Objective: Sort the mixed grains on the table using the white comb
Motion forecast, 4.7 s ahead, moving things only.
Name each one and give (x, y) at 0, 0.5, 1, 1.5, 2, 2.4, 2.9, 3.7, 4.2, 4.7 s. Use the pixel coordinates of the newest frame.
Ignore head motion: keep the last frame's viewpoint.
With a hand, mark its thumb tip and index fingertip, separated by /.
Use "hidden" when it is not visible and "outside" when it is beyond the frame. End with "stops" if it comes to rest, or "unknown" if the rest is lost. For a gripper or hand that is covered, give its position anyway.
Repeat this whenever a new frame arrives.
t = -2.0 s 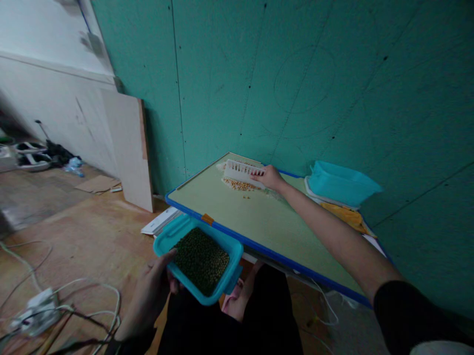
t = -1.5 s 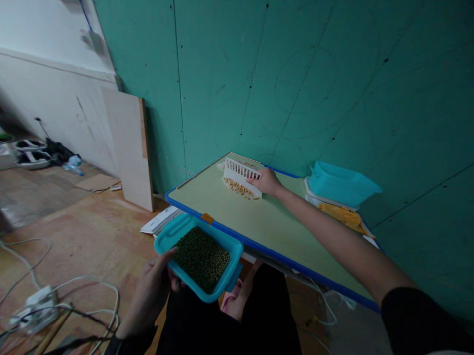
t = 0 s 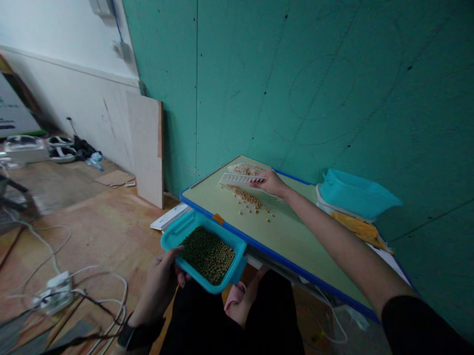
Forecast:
white slotted plastic comb: (241, 180) (247, 183) (318, 213) (303, 221) (294, 221) (296, 224) (272, 241) (287, 218) (281, 232) (274, 210)
turquoise container of beans: (204, 252) (208, 253) (225, 270) (230, 265) (229, 259) stops
left hand: (183, 246)/(179, 274) (187, 246)/(184, 278) (206, 266)/(207, 306) (211, 261)/(214, 300) (210, 250)/(210, 284) (210, 247)/(211, 283) (210, 247)/(211, 283) (210, 246)/(209, 282) (211, 246)/(209, 280) (207, 247)/(204, 281)
right hand: (247, 185)/(250, 183) (253, 187)/(256, 185) (326, 216)/(332, 220) (311, 229)/(315, 237) (303, 229)/(306, 237) (309, 232)/(310, 239) (285, 251)/(283, 254) (296, 224)/(296, 228) (293, 240)/(291, 241) (284, 216)/(285, 217)

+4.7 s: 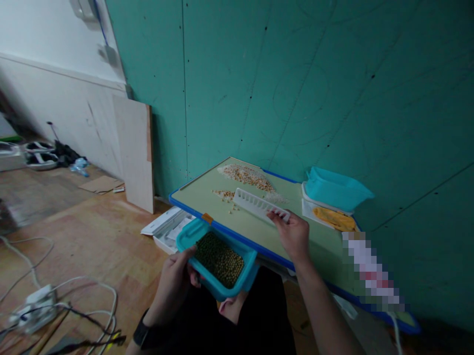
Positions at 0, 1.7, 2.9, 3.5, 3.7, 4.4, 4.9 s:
white slotted plastic comb: (260, 207) (240, 191) (243, 202) (245, 217) (247, 221) (302, 261) (262, 241)
turquoise container of beans: (217, 258) (216, 259) (216, 260) (219, 259) (221, 262) (232, 269) (218, 263)
left hand: (196, 245)/(193, 278) (195, 247)/(192, 283) (197, 247)/(193, 283) (200, 248)/(196, 279) (203, 253)/(202, 287) (216, 261)/(216, 300) (202, 254)/(199, 292)
right hand: (268, 212)/(270, 213) (249, 190)/(255, 192) (251, 203)/(255, 205) (257, 219)/(260, 221) (256, 225)/(256, 228) (309, 275)/(309, 280) (270, 247)/(266, 246)

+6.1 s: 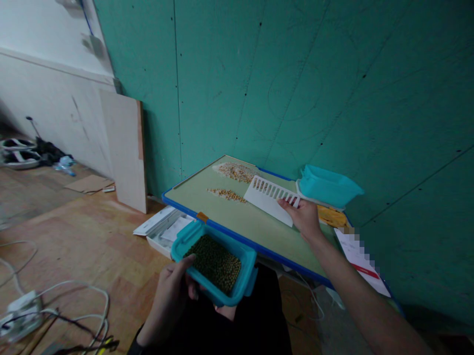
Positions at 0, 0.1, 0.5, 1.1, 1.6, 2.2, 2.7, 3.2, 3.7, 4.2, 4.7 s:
white slotted plastic comb: (270, 199) (270, 200) (270, 200) (268, 202) (265, 204) (259, 206) (253, 209) (248, 222) (263, 196) (254, 197) (253, 203)
right hand: (278, 200)/(280, 203) (277, 201)/(279, 204) (278, 201)/(279, 204) (276, 202)/(277, 204) (274, 203)/(276, 204) (270, 206)/(271, 209) (263, 209)/(265, 212) (258, 225)/(258, 230) (271, 196)/(273, 197) (261, 197)/(264, 199) (262, 202)/(264, 204)

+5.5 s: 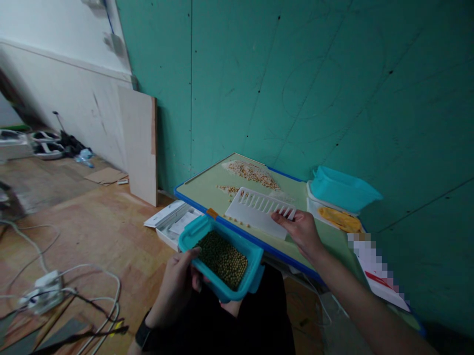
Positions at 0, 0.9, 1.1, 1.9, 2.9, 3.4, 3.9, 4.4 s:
white slotted plastic comb: (259, 212) (253, 197) (251, 198) (255, 205) (244, 210) (250, 204) (270, 189) (266, 179)
turquoise container of beans: (221, 257) (214, 254) (210, 252) (209, 252) (208, 269) (206, 269) (207, 268) (215, 269)
left hand: (201, 246)/(196, 282) (194, 244)/(189, 277) (191, 242)/(186, 272) (189, 240)/(181, 270) (184, 260)/(176, 300) (184, 260)/(176, 300) (185, 260)/(176, 298) (193, 260)/(187, 303)
right hand: (270, 214)/(272, 217) (261, 198)/(262, 205) (258, 199)/(260, 206) (262, 213)/(262, 215) (254, 227)/(245, 213) (262, 221)/(252, 209) (280, 202)/(275, 197) (270, 177)/(273, 175)

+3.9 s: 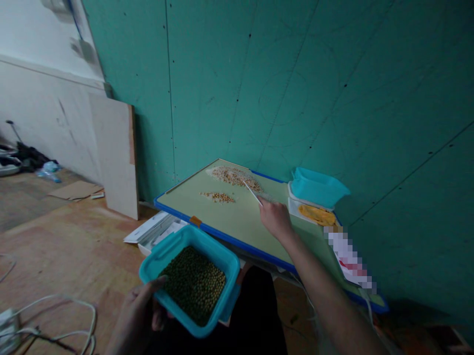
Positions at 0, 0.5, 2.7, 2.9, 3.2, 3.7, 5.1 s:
white slotted plastic comb: (253, 192) (249, 183) (213, 179) (207, 181) (208, 183) (205, 187) (234, 210)
turquoise container of beans: (191, 279) (199, 279) (184, 275) (177, 264) (182, 259) (185, 257) (187, 256)
left hand: (167, 274)/(158, 316) (176, 273)/(170, 320) (155, 271)/(146, 311) (151, 264)/(142, 304) (156, 257)/(150, 289) (161, 255)/(156, 286) (167, 255)/(163, 288)
right hand: (262, 204)/(258, 199) (253, 181)/(256, 178) (221, 177)/(222, 174) (215, 179)/(218, 177) (214, 183)/(217, 179) (211, 186)/(216, 184) (240, 215)/(242, 213)

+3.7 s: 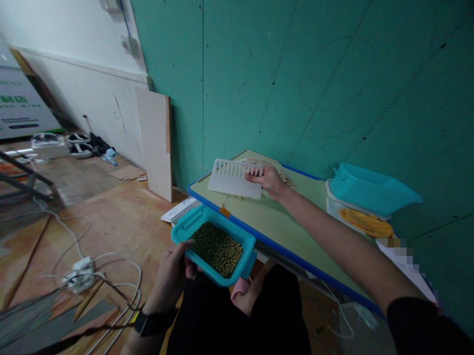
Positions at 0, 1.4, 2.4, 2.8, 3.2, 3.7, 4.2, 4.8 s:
white slotted plastic comb: (236, 178) (266, 205) (250, 212) (255, 177) (248, 177) (245, 178) (244, 179) (240, 182)
turquoise container of beans: (215, 246) (217, 245) (215, 244) (222, 247) (225, 245) (220, 251) stops
left hand: (193, 240)/(190, 268) (199, 241)/(196, 272) (193, 239)/(189, 265) (204, 243)/(201, 276) (205, 248)/(206, 281) (196, 251)/(199, 287) stops
right hand: (243, 178)/(247, 176) (274, 212)/(275, 210) (258, 216)/(256, 214) (262, 175)/(266, 175) (253, 176)/(257, 176) (251, 177)/(254, 177) (251, 177)/(254, 178) (247, 180)/(250, 180)

